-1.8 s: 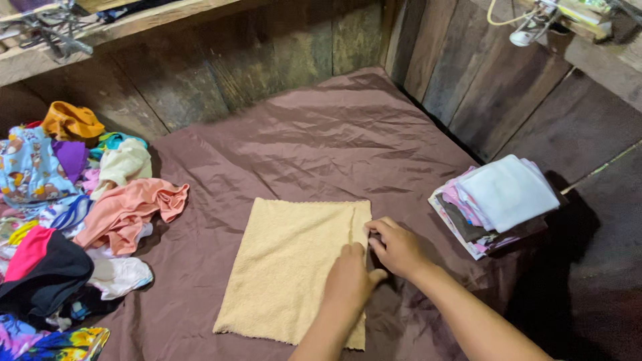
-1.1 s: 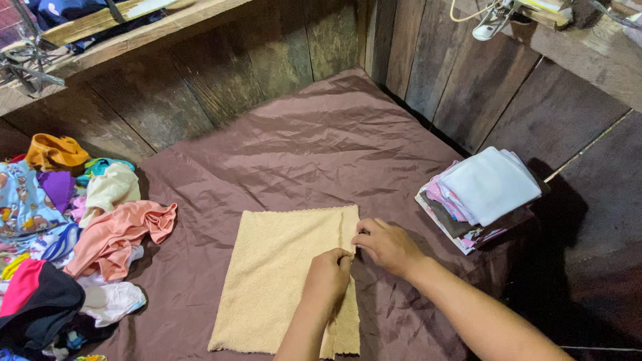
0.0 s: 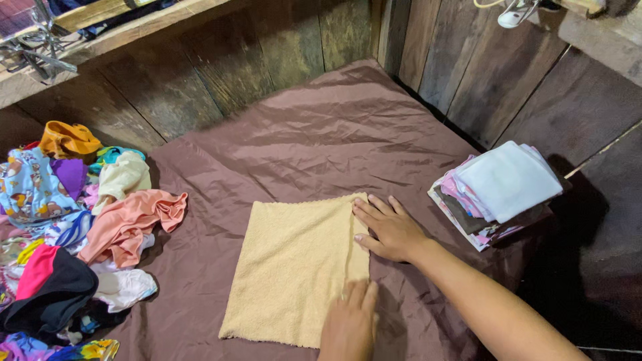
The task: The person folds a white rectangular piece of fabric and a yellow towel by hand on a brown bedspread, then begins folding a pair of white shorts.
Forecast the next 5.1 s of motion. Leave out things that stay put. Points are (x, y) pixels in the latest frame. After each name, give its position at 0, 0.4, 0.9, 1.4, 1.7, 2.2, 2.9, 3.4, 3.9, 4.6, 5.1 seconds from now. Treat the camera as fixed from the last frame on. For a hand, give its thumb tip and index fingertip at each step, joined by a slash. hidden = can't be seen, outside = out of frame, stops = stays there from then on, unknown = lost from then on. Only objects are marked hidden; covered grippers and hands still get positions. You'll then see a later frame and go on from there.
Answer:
left hand: (375, 316)/(372, 282) (367, 342)/(370, 320) (377, 298)/(362, 261) (374, 310)/(352, 279) (356, 333)/(340, 325) (343, 331)/(340, 330) (360, 326)/(352, 324) (356, 320)/(347, 331) (372, 354)/(365, 339) (371, 304)/(361, 269) (379, 314)/(364, 275)
right hand: (360, 238)/(357, 209) (361, 232)/(356, 208) (357, 240)/(354, 211) (355, 212)/(357, 202) (352, 208)/(359, 202) (357, 198)/(358, 198) (355, 210)/(357, 203) (348, 210)/(355, 205) (346, 214)/(354, 204) (376, 240)/(373, 212) (370, 246)/(366, 224)

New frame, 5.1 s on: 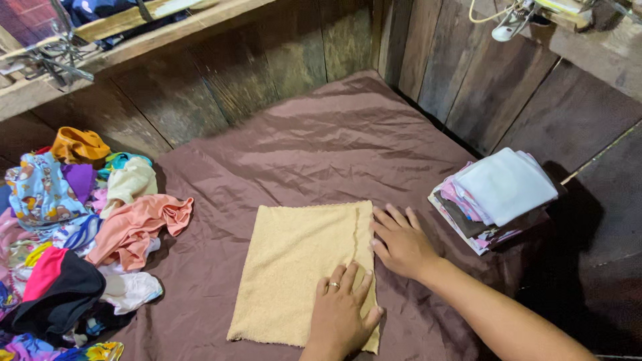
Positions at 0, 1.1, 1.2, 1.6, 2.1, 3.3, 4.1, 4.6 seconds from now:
yellow towel: (308, 273) (313, 266) (312, 266) (314, 263) (317, 265) stops
left hand: (381, 311)/(366, 273) (346, 330)/(343, 328) (345, 326)/(341, 321) (369, 323)/(365, 323) (380, 339)/(371, 328) (388, 321)/(367, 278) (298, 303)/(261, 277) (299, 303)/(261, 278)
right hand: (372, 245)/(368, 223) (359, 201)/(362, 200) (357, 196)/(359, 195) (365, 188)/(366, 186) (371, 195)/(373, 193) (342, 250)/(336, 222) (299, 262)/(289, 234) (269, 230)/(268, 208)

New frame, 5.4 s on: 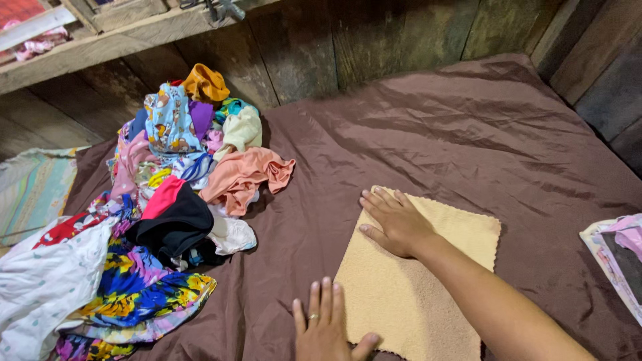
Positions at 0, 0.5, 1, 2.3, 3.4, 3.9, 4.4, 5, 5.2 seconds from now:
yellow towel: (417, 278) (411, 278) (415, 274) (421, 277) (434, 318) (432, 287) stops
left hand: (377, 328)/(332, 283) (444, 322)/(406, 271) (447, 329)/(406, 277) (340, 304)/(352, 285) (343, 345)/(352, 340) (368, 253)/(357, 255) (367, 259)/(357, 262) (378, 279)/(349, 241) (372, 287)/(346, 254)
right hand: (361, 227)/(362, 198) (403, 264)/(392, 236) (431, 257)/(428, 223) outside/(462, 356) outside/(529, 357) (502, 260)/(504, 258) (507, 265)/(511, 265) (506, 260)/(508, 259) (506, 260)/(510, 259)

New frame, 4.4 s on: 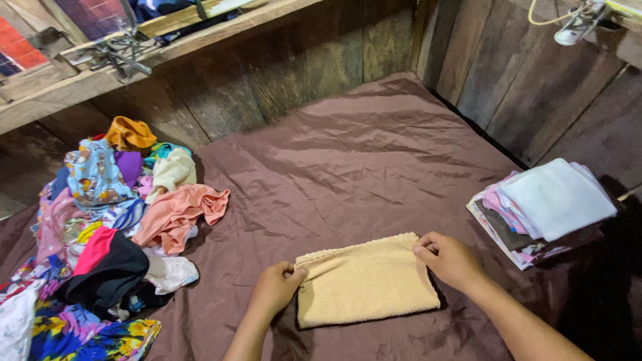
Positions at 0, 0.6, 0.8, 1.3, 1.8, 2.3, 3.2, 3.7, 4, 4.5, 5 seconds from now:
yellow towel: (363, 281) (362, 282) (363, 282) (362, 285) (358, 282) (357, 284) (362, 277) (374, 277) (387, 264) (391, 270) (379, 271)
left hand: (303, 270)/(296, 276) (314, 286)/(285, 258) (310, 295)/(285, 271) (306, 293)/(285, 277) (343, 293)/(315, 261) (335, 291)/(310, 259) (323, 309)/(287, 284) (347, 282)/(328, 255) (413, 313)/(415, 281) (384, 294)/(377, 275) (361, 277)/(346, 266)
right hand: (415, 248)/(421, 247) (415, 244)/(418, 243) (415, 244)/(420, 242) (412, 243)/(418, 241) (364, 295)/(364, 260) (379, 281)/(381, 248) (350, 296)/(354, 259) (373, 263)/(362, 257) (406, 256)/(404, 242) (416, 274)/(424, 251) (406, 262)/(399, 239)

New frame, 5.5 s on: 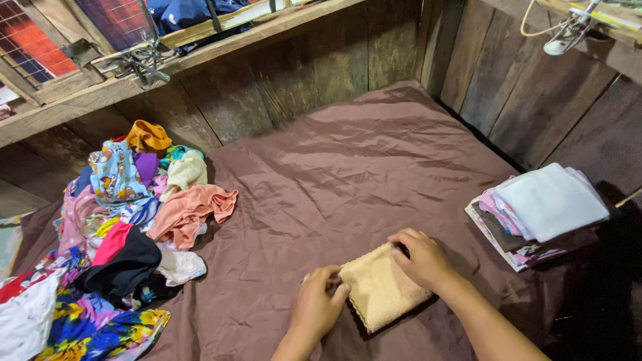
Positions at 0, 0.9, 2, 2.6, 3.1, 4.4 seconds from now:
yellow towel: (384, 286) (386, 288) (380, 284) (388, 288) (370, 256) (373, 277)
left hand: (346, 288)/(337, 275) (348, 270)/(342, 266) (389, 294)/(367, 259) (365, 279)/(356, 269) (354, 273)/(351, 260) (373, 275)/(351, 246)
right hand: (394, 251)/(392, 240) (399, 246)/(399, 238) (384, 280)/(377, 253) (388, 269)/(381, 251) (409, 265)/(402, 253) (376, 269)/(375, 240)

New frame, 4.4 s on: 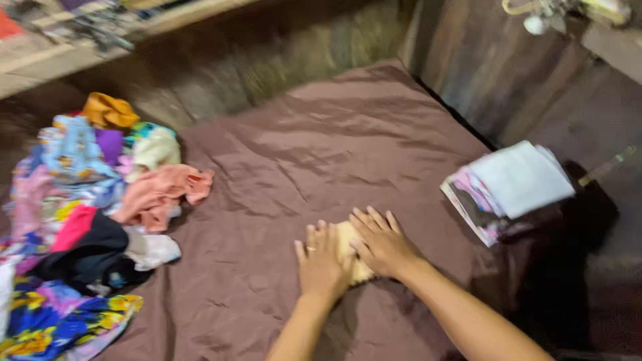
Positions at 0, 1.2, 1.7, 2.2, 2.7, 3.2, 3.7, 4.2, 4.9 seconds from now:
yellow towel: (352, 251) (353, 253) (356, 258) (357, 266) (419, 160) (456, 142) (448, 139) (441, 135) (446, 149)
left hand: (352, 249)/(330, 222) (337, 261)/(319, 231) (310, 252)/(294, 228) (311, 257)/(291, 229) (312, 259)/(291, 232) (310, 247)/(290, 224) stops
right hand: (354, 243)/(354, 215) (369, 258)/(374, 222) (367, 235)/(380, 214) (378, 257)/(376, 240) (431, 146)/(425, 133) (471, 128)/(472, 118) (462, 123)/(463, 118) (458, 121)/(454, 115) (456, 130)/(465, 119)

